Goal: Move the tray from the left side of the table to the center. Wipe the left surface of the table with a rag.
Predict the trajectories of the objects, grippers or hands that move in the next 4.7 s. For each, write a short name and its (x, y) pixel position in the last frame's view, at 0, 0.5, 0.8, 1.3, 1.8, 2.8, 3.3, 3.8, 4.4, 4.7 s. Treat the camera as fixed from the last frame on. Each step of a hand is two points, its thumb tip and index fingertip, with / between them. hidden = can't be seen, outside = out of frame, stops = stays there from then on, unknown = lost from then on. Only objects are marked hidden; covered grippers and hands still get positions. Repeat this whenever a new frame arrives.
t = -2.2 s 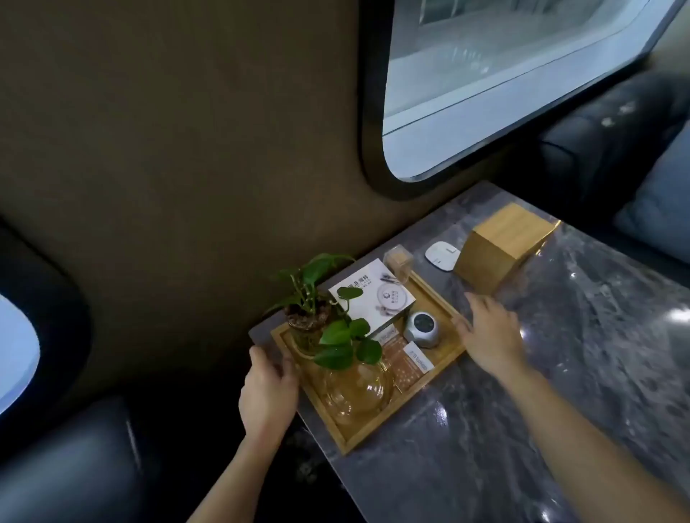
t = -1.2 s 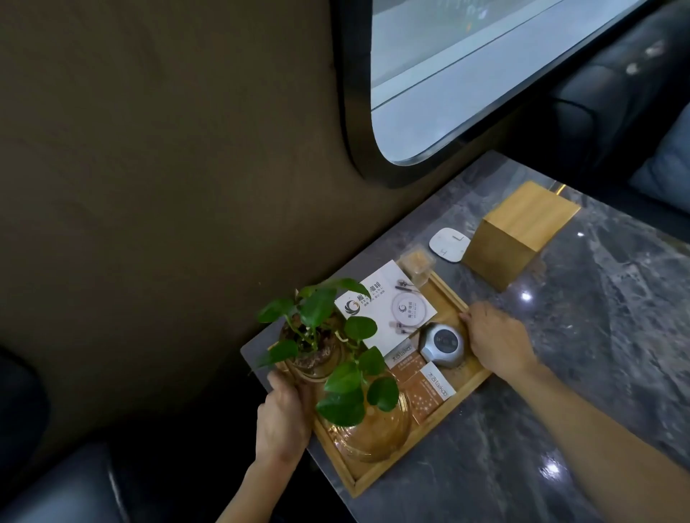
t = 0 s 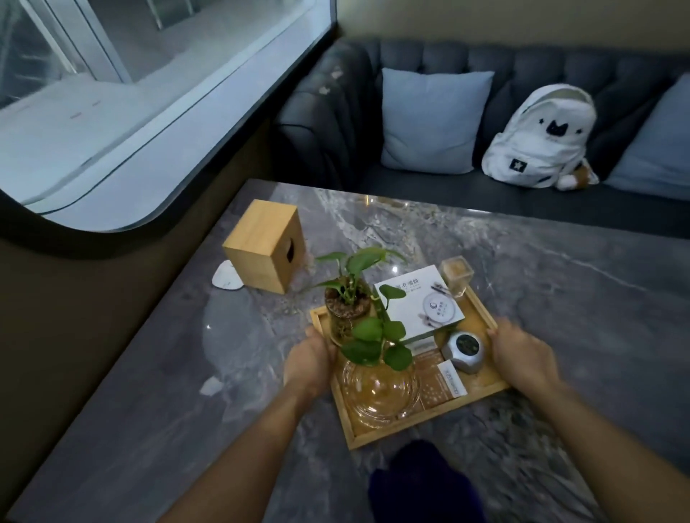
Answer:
wooden tray with plant and small items: (405, 360) (406, 360) (412, 347) stops
purple rag: (425, 491) (425, 491) (425, 491) (425, 491) (398, 511) (305, 389) (254, 373) (176, 457) (194, 435) (213, 415)
left hand: (326, 343)/(316, 338) (328, 335)/(320, 338) (313, 354)/(307, 358) (317, 442)/(288, 399) (304, 440)/(277, 403) (158, 455)/(124, 448) (112, 456)/(92, 429) stops
right hand: (491, 324)/(499, 328) (490, 329)/(503, 336) (511, 346)/(519, 350) (424, 502)/(428, 423) outside/(381, 482) (275, 389)/(280, 346) (223, 354)/(232, 327) (148, 494)/(122, 462) (148, 454)/(122, 420) (173, 458)/(153, 398)

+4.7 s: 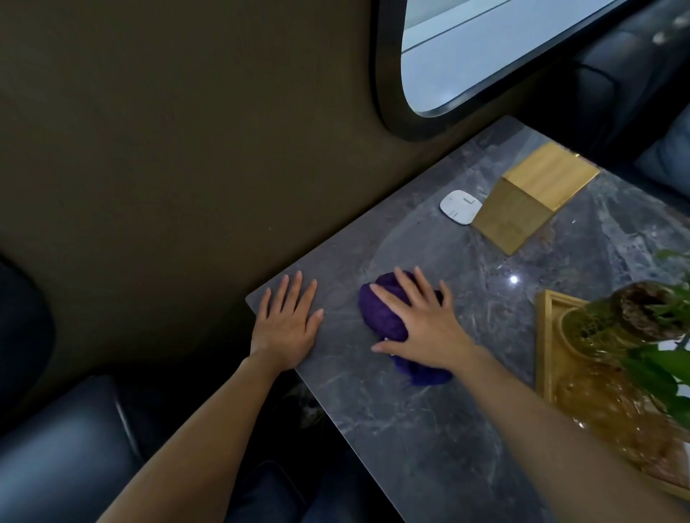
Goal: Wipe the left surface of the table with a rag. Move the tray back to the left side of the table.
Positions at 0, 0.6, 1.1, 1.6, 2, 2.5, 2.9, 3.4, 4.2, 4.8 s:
wooden tray with plant and small items: (625, 386) (625, 386) (625, 386) (625, 386) (625, 386) (625, 386) (625, 386) (619, 402) (568, 391) (424, 350)
purple rag: (399, 324) (417, 315) (337, 413) (430, 468) outside outside outside outside outside hidden
left hand: (321, 307)/(311, 275) (320, 306)/(311, 276) (320, 307)/(311, 277) (332, 307)/(316, 277) (477, 408)/(458, 353) (532, 450)/(512, 385) (528, 387)/(509, 368) (559, 367)/(529, 360) (498, 357)/(488, 339) (353, 360)/(343, 367)
right hand: (373, 340)/(373, 281) (395, 310)/(409, 272) (331, 429)/(316, 387) (436, 488)/(421, 423) outside/(618, 518) outside outside outside outside (526, 315)/(536, 325)

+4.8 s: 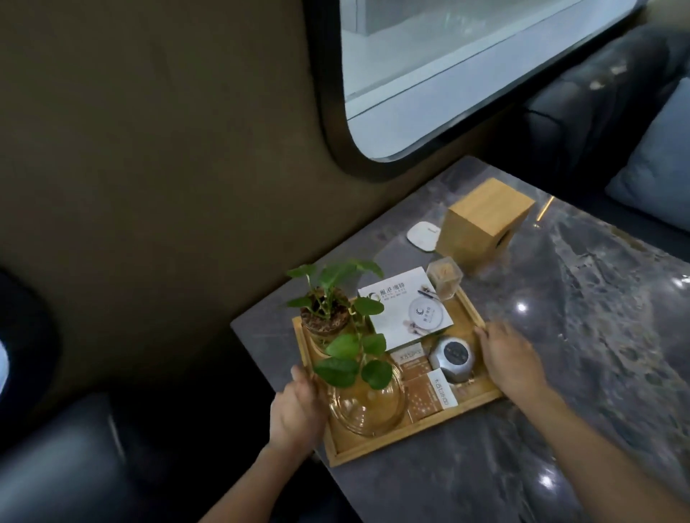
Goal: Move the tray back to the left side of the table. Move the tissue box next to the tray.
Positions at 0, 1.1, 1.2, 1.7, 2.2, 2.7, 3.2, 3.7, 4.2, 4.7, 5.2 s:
wooden tray with plant and small items: (397, 369) (362, 358) (359, 356) (330, 326) (329, 323) (330, 316) stops
wooden tissue box: (483, 223) (483, 223) (483, 223) (483, 223) (483, 223) (483, 223) (483, 223) (486, 213) (479, 250) (475, 252) (464, 246)
left hand: (320, 375)/(311, 382) (350, 449)/(270, 385) (350, 445)/(271, 381) (316, 402)/(250, 345) (319, 397)/(249, 347) (339, 383)/(325, 371) (489, 233)/(465, 204) (498, 223)/(463, 190) (465, 219)/(474, 226) (446, 222)/(441, 221) (441, 222)/(439, 224)
right hand: (480, 331)/(491, 340) (461, 331)/(456, 331) (458, 329)/(452, 329) (414, 304)/(408, 298) (405, 302)/(402, 298) (442, 290)/(441, 288) (520, 228)/(532, 225) (507, 201)/(516, 197) (465, 208)/(489, 198) (499, 199)/(523, 192) (486, 229)/(509, 230)

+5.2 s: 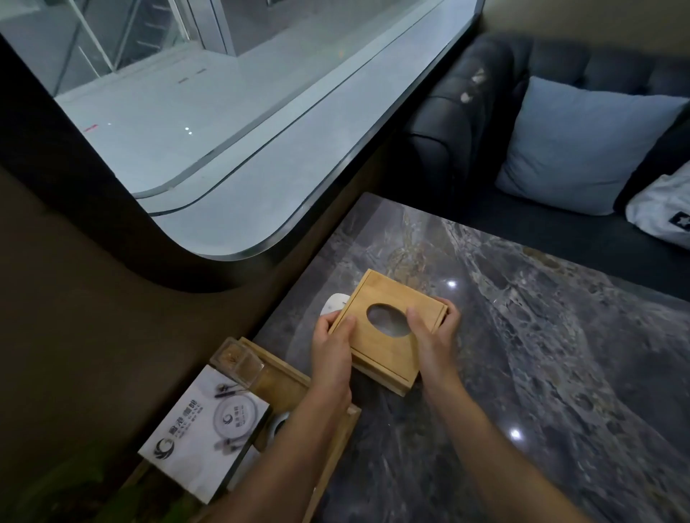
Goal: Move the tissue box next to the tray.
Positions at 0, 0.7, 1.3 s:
wooden tissue box: (388, 329) (335, 331) (299, 318)
left hand: (353, 313)/(352, 311) (321, 316)/(290, 293) (332, 340)/(279, 301)
right hand: (406, 306)/(432, 296) (379, 310)/(394, 298) (333, 308)/(350, 288)

